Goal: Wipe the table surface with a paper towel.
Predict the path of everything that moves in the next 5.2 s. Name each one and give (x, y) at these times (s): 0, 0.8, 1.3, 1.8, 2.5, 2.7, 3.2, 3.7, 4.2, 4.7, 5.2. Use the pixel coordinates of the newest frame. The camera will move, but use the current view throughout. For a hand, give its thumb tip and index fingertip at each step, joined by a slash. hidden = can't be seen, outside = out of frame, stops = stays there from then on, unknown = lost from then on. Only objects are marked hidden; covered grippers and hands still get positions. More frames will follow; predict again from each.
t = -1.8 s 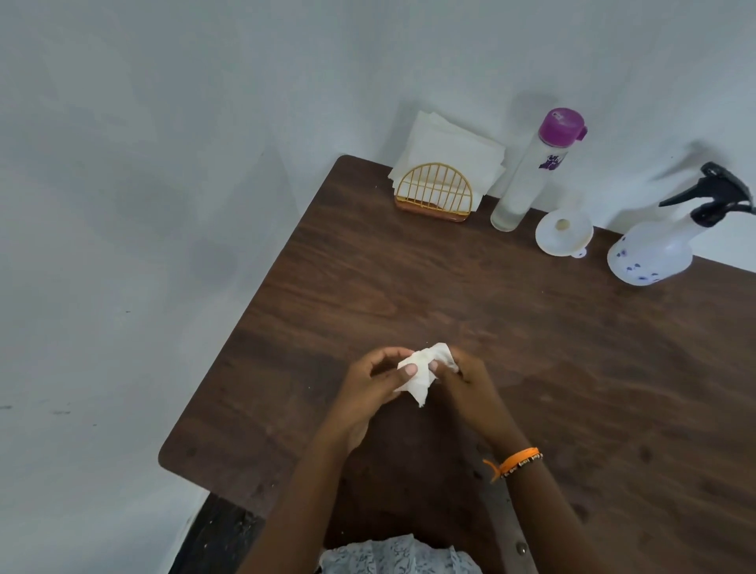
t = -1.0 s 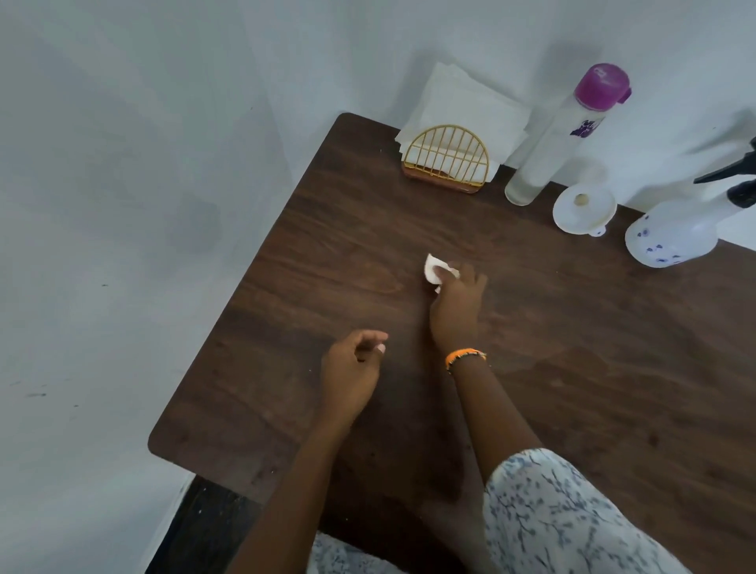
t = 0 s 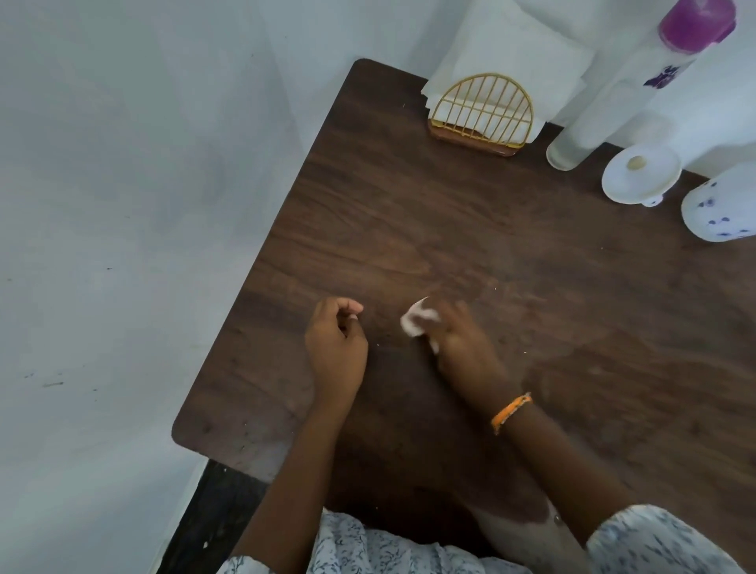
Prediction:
crumpled white paper towel: (418, 320) (497, 260) (420, 324) (351, 269) (394, 216) (513, 213) (437, 286) (373, 349) (528, 317) (696, 400) outside
left hand: (349, 321)/(361, 310) (377, 296)/(380, 287) (366, 292)/(366, 278) (329, 316)/(321, 272) (332, 326)/(310, 282) (348, 337)/(323, 286) (337, 361)/(320, 305) (362, 367)/(335, 310) (416, 387)/(415, 331) (584, 395)/(604, 371) (689, 412)/(673, 325)
right hand: (428, 326)/(413, 318) (503, 276)/(495, 258) (431, 346)/(414, 317) (362, 290)/(347, 264) (399, 233)/(386, 215) (513, 235)/(509, 211) (439, 299)/(429, 282) (375, 376)/(367, 353) (527, 330)/(522, 305) (706, 420)/(700, 393) outside

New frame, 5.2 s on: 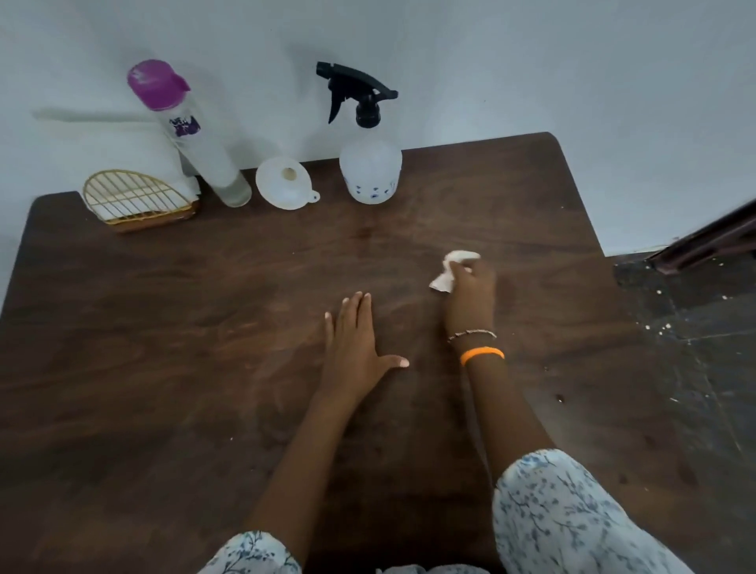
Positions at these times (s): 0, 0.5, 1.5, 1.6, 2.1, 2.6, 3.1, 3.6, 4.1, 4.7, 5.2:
crumpled white paper towel: (452, 267) (513, 295) (460, 329) (501, 281) (394, 302) (381, 240) (495, 251) (350, 347) (506, 326) (574, 347) (405, 430)
left hand: (408, 353)/(362, 288) (413, 367)/(363, 292) (408, 389)/(366, 292) (409, 389)/(366, 293) (410, 382)/(346, 299) (409, 381)/(347, 302) (408, 375)/(342, 307) (404, 407)/(327, 333) (416, 427)/(351, 340) (429, 446)/(379, 359) (423, 462)/(382, 380)
right hand: (460, 280)/(450, 262) (522, 314)/(510, 292) (472, 348)/(457, 330) (513, 306)/(501, 278) (408, 313)/(396, 307) (384, 249)/(375, 233) (501, 269)/(489, 254) (360, 368)/(348, 355) (508, 353)/(502, 333) (579, 369)/(569, 343) (410, 432)/(401, 411)

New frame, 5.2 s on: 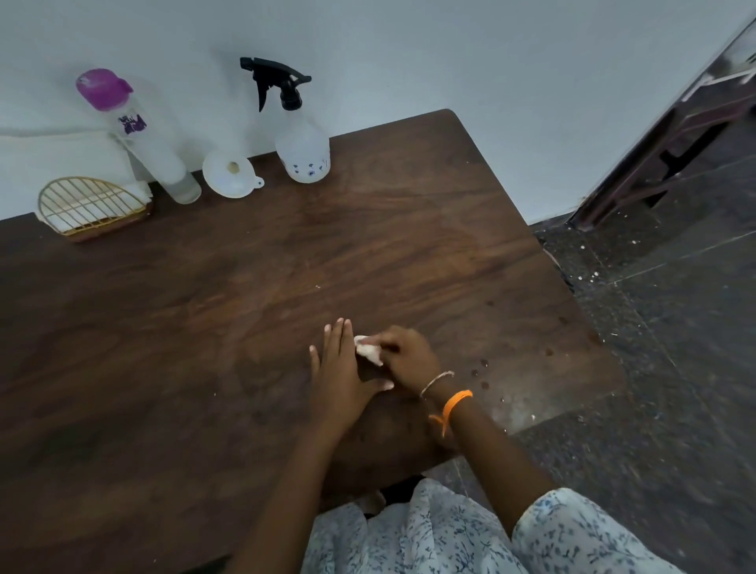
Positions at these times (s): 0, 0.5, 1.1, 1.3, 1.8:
crumpled white paper towel: (369, 349) (470, 321) (608, 234) (611, 234) (564, 261)
left hand: (389, 373)/(342, 314) (448, 366)/(433, 309) (593, 230)/(606, 214) (592, 233)/(597, 224) (538, 262)/(539, 260)
right hand: (372, 348)/(363, 336) (476, 324)/(473, 321) (606, 237)/(614, 228) (610, 238)/(617, 228) (565, 263)/(564, 261)

